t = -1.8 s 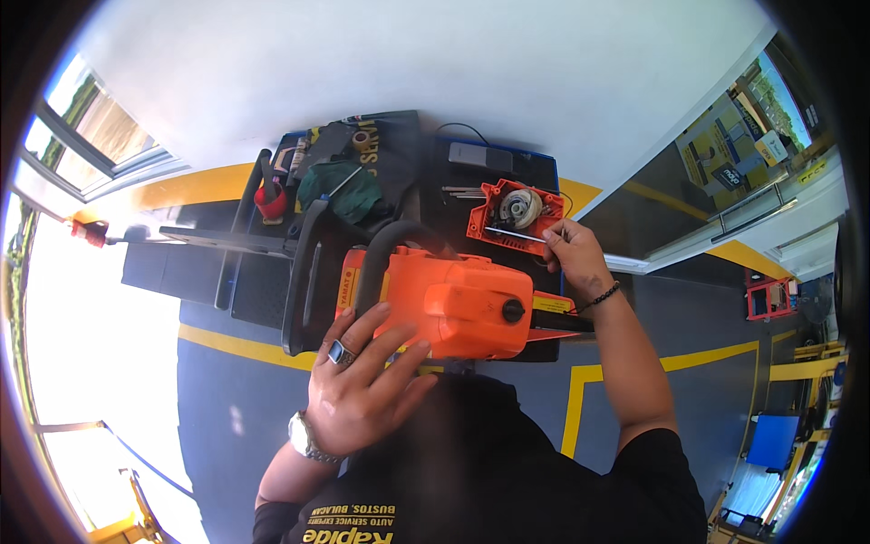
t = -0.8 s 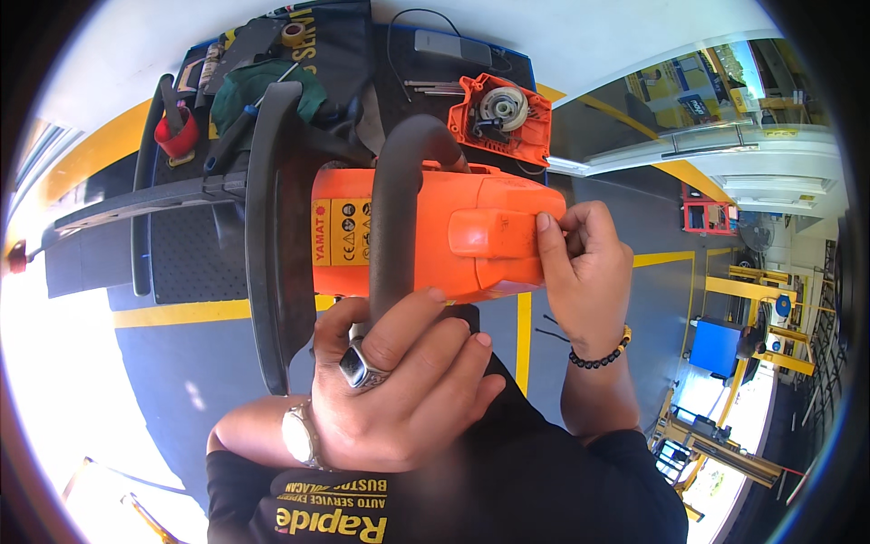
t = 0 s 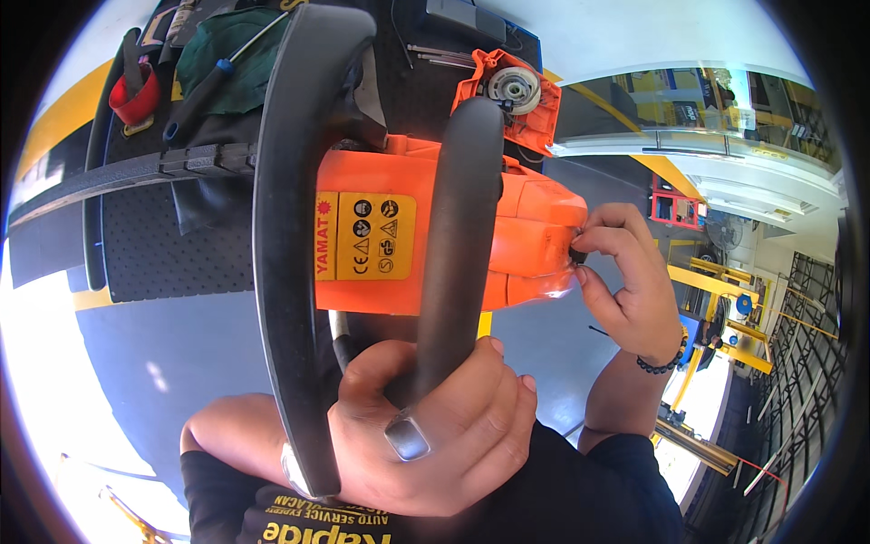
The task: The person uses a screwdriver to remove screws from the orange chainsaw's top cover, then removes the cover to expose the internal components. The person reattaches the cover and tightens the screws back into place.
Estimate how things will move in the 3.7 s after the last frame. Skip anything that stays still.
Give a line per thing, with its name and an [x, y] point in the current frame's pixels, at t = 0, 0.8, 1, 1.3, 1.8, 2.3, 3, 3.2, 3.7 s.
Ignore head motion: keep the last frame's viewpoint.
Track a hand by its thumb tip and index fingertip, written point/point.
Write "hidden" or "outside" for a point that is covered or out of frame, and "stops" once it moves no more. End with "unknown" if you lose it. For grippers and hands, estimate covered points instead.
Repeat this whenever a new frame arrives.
orange chainsaw: [435, 228] [428, 246] [439, 247] [435, 244] [442, 244] [444, 245] [436, 244] [436, 245] [426, 244]
left hand: [493, 410]/[503, 396] [491, 422]/[504, 418] [489, 409]/[503, 399] [489, 401]/[509, 390] [490, 390]/[509, 385] [491, 386]/[510, 384] [482, 390]/[515, 393] [484, 396]/[516, 397] [487, 397]/[513, 392]
right hand: [575, 263]/[589, 229] [584, 272]/[593, 242] [593, 273]/[598, 228] [588, 274]/[594, 237] [589, 272]/[591, 238] [590, 272]/[594, 238] [579, 273]/[596, 240] [584, 276]/[593, 239] [588, 274]/[592, 236]

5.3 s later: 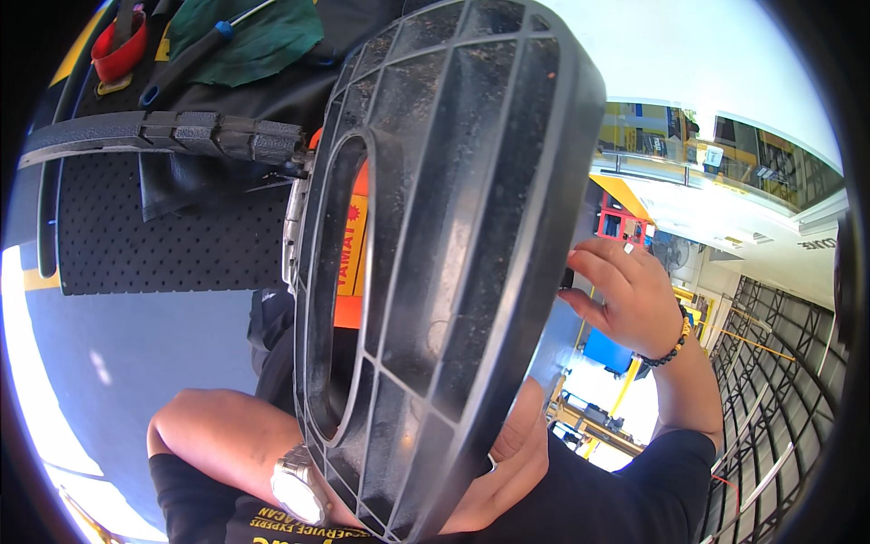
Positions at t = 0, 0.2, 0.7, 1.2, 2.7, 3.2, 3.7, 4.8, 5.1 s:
orange chainsaw: [428, 252] [424, 259] [425, 255] [421, 257] [446, 250] [439, 243] [488, 254] [502, 240] [506, 244]
left hand: [449, 384]/[502, 408] [482, 422]/[501, 420] [475, 415]/[490, 415] [483, 421]/[493, 416] [472, 414]/[489, 406] [484, 415]/[499, 398] [527, 338]/[540, 315] [500, 324]/[541, 244] [483, 322]/[581, 226]
right hand: [570, 292]/[573, 260] [568, 290]/[569, 260] [560, 295]/[570, 261] [563, 294]/[566, 258] [569, 286]/[566, 254] [565, 284]/[562, 253] [544, 282]/[561, 236] [516, 286]/[515, 257] [505, 295]/[512, 255]

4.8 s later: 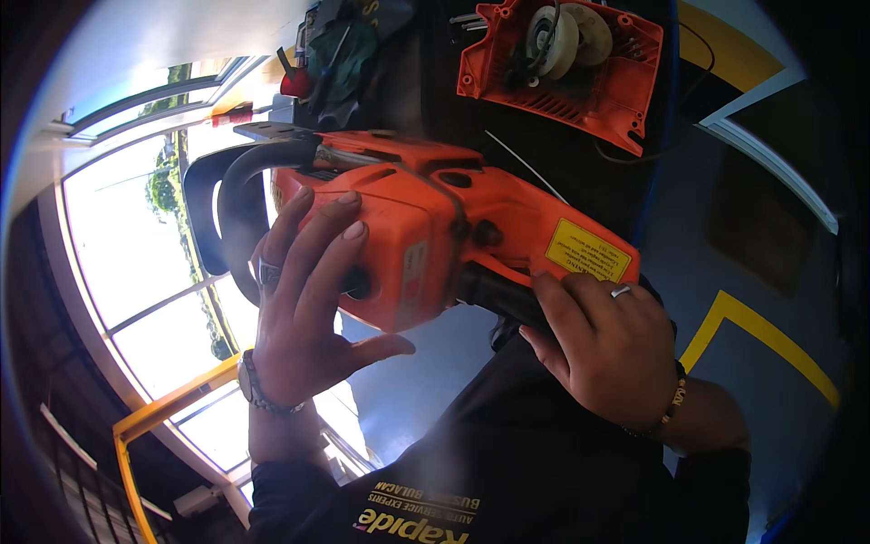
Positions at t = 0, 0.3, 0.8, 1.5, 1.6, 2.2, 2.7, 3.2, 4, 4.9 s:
black cover knob: [356, 282] [356, 282] [356, 282] [356, 282] [356, 282] [356, 282] [359, 282] [360, 282] [344, 296] [350, 280]
left hand: [406, 320]/[373, 231] [400, 306]/[410, 222] [394, 320]/[386, 238] [341, 357]/[325, 234] [356, 348]/[334, 231] [387, 343]/[386, 249] [427, 318]/[421, 208] [382, 312]/[347, 253] [352, 300]/[338, 272] [340, 295]/[327, 254]
right hand: [545, 331]/[548, 284] [544, 338]/[548, 280] [536, 365]/[548, 294] [576, 393]/[590, 343] [575, 392]/[589, 341] [569, 387]/[582, 339] [580, 348]/[597, 294] [570, 362]/[593, 301] [567, 372]/[585, 308] [571, 357]/[588, 296]

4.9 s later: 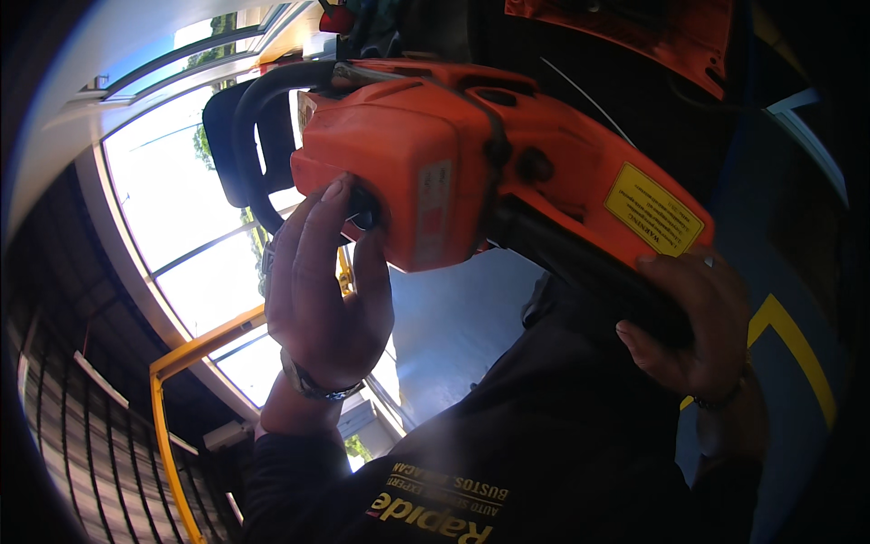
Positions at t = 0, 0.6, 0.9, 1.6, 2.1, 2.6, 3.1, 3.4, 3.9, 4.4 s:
orange chainsaw: [442, 163] [445, 155] [444, 156] [455, 162] [459, 167] [457, 171] [439, 177] [450, 176] [436, 175] [429, 177]
left hand: [357, 228]/[336, 178] [364, 222]/[353, 123] [363, 223]/[367, 154] [422, 265]/[440, 119] [433, 271]/[395, 93] [454, 260]/[372, 108] [439, 245]/[327, 138] [460, 236]/[336, 159] [494, 225]/[322, 195] [490, 229]/[322, 205]
right hand: [616, 331]/[646, 260] [610, 325]/[638, 259] [616, 315]/[640, 252] [617, 314]/[638, 250] [634, 312]/[648, 247] [636, 300]/[653, 242] [614, 302]/[635, 246] [620, 306]/[639, 249] [607, 301]/[617, 234] [603, 313]/[622, 256]

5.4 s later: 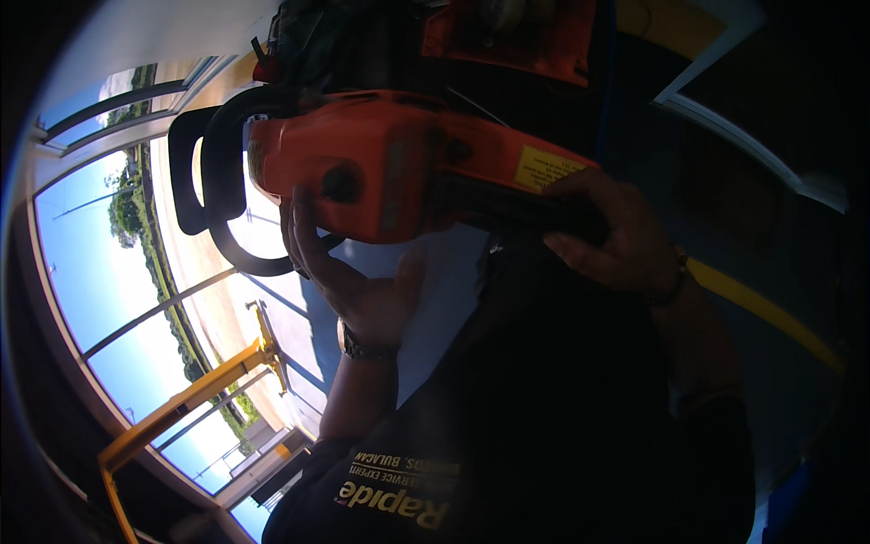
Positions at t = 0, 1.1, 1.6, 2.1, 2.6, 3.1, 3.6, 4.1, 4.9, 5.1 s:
orange chainsaw: [387, 166] [365, 162] [372, 164] [377, 166] [370, 163] stops
black cover knob: [340, 184] hidden hidden hidden [338, 188] [327, 197] stops
left hand: [418, 228]/[307, 197] [344, 197]/[341, 144] [364, 199]/[369, 135] [359, 194]/[371, 135] [346, 202]/[340, 152] [349, 202]/[340, 146] [361, 210]/[338, 141] [370, 206]/[336, 139] [376, 192]/[353, 139] [343, 191]/[345, 163]
right hand: [554, 247]/[548, 196] [460, 178]/[474, 141] [452, 145]/[470, 135] [461, 149]/[472, 127] [439, 145]/[441, 129] [439, 146]/[447, 126] [466, 135]/[477, 118] [448, 131]/[469, 100] [475, 144]/[472, 123] [472, 142]/[475, 123]

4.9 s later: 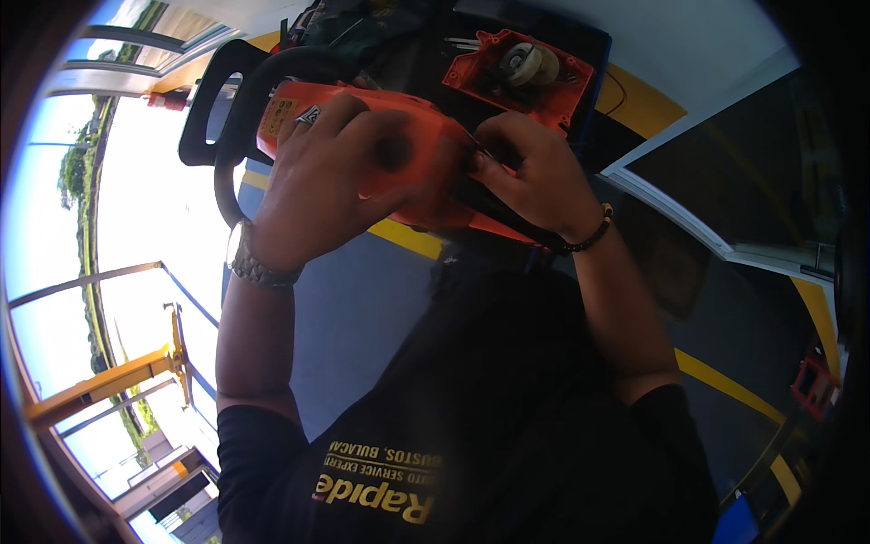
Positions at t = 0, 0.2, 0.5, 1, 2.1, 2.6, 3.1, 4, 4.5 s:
orange chainsaw: [387, 152] [389, 152] [391, 151] [387, 150] [386, 152] [368, 145] [343, 138] [343, 134] [353, 132]
black cover knob: [393, 151] [384, 149] [388, 150] [387, 151] [374, 158] [373, 160] hidden hidden [422, 123]
left hand: [392, 176]/[395, 123] [365, 166]/[378, 141] [361, 158]/[384, 143] [364, 166]/[372, 150] [352, 172]/[367, 145] [383, 198]/[326, 108] [455, 171]/[364, 80] [453, 161]/[321, 86] [457, 175]/[322, 104]
right hand: [481, 160]/[481, 144] [479, 159]/[482, 146] [472, 154]/[476, 147] [472, 151]/[474, 143] [466, 167]/[479, 149] [451, 163]/[457, 130] [452, 136]/[419, 120] [463, 124]/[439, 110] [460, 126]/[435, 99]

